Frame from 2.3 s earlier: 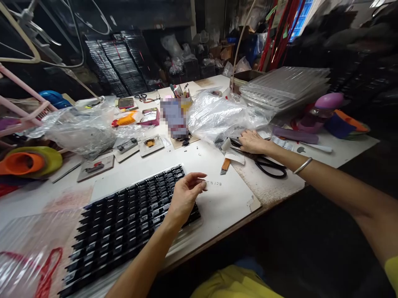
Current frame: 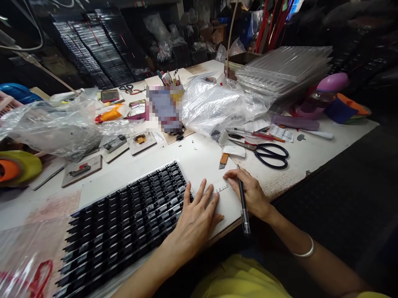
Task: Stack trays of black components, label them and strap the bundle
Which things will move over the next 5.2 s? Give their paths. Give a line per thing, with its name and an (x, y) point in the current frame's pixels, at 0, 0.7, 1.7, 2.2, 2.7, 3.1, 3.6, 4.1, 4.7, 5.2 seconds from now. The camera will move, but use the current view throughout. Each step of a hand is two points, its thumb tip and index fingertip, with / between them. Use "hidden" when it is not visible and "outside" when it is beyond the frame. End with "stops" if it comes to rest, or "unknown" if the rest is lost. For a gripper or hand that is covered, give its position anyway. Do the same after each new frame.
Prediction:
black pen: (243, 201) (237, 199) (250, 221) (264, 174) (240, 177) (242, 181) (237, 184) (239, 184) (240, 185) (243, 183)
left hand: (221, 212)/(220, 196) (209, 200)/(214, 196) (217, 209)/(215, 190) (227, 217)/(216, 192) (229, 221)/(216, 192) (234, 225)/(217, 194) stops
right hand: (230, 179)/(225, 177) (225, 182)/(221, 178) (231, 200)/(225, 192) (231, 176)/(224, 179) (215, 184)/(218, 186) (216, 185)/(217, 185) (214, 189)/(218, 193) (215, 188)/(219, 192) (216, 187)/(220, 193) (218, 186)/(222, 191)

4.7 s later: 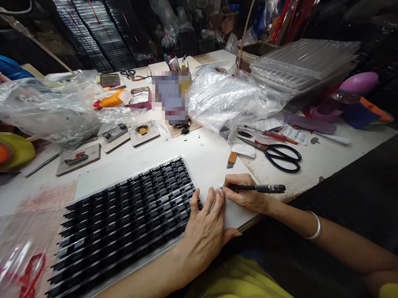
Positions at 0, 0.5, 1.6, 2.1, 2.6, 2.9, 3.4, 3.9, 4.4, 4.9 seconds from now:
black pen: (253, 188) (256, 186) (257, 189) (256, 188) (260, 181) (260, 185) stops
right hand: (225, 188)/(230, 194) (227, 186)/(232, 192) (227, 186)/(233, 193) (228, 186)/(233, 192) (231, 182)/(235, 187) (230, 185)/(236, 191) (231, 185)/(239, 191) stops

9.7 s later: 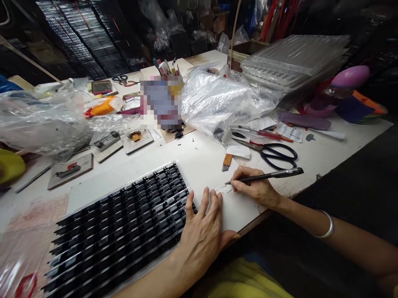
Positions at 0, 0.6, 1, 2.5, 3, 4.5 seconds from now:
black pen: (265, 176) (254, 191) (257, 193) (253, 194) (252, 198) (257, 190)
left hand: (238, 231)/(221, 196) (236, 233)/(223, 197) (243, 250)/(227, 199) stops
right hand: (232, 181)/(235, 186) (226, 193)/(229, 199) (226, 192)/(232, 200) (222, 195)/(229, 202) (222, 193)/(229, 202) (227, 192)/(233, 198)

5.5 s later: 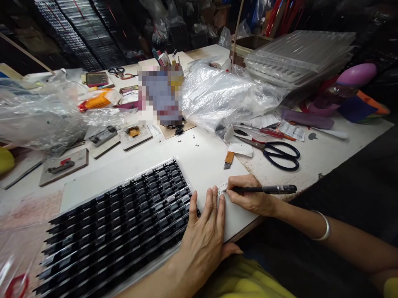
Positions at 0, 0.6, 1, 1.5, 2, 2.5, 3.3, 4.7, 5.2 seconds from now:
black pen: (260, 190) (261, 191) (261, 191) (262, 191) (261, 193) (262, 192) (265, 189) (231, 149) (231, 149)
right hand: (228, 191)/(236, 197) (229, 191)/(237, 197) (230, 191)/(237, 198) (231, 190)/(238, 196) (230, 188)/(237, 195) (233, 188)/(239, 196) (234, 187)/(240, 194) (224, 179)/(222, 179) (227, 183)/(231, 186)

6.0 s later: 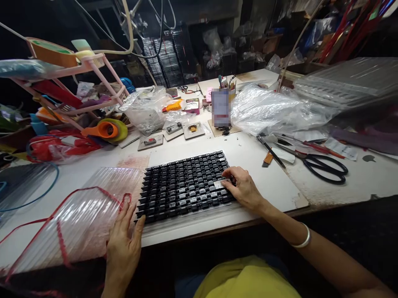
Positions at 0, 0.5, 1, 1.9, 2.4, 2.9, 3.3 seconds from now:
small white paper label: (220, 185) (218, 182) (211, 186) (211, 192) (213, 192) (213, 192) hidden
clear ribbed plastic tray lid: (80, 215) (80, 215) (80, 215) (46, 240) (191, 198) (192, 186) (191, 190)
red plastic strap: (84, 200) (84, 200) (84, 200) (84, 200) (84, 200) (60, 256) outside
left hand: (144, 217)/(137, 200) (115, 230)/(107, 213) (35, 284)/(23, 287) outside (273, 297)/outside (104, 226)/(105, 223) (134, 187)/(135, 184)
right hand: (224, 181)/(223, 178) (227, 194)/(222, 184) (225, 203)/(218, 183) (226, 205)/(219, 184) (228, 202)/(219, 187) (226, 203)/(219, 188) (225, 201)/(218, 187)

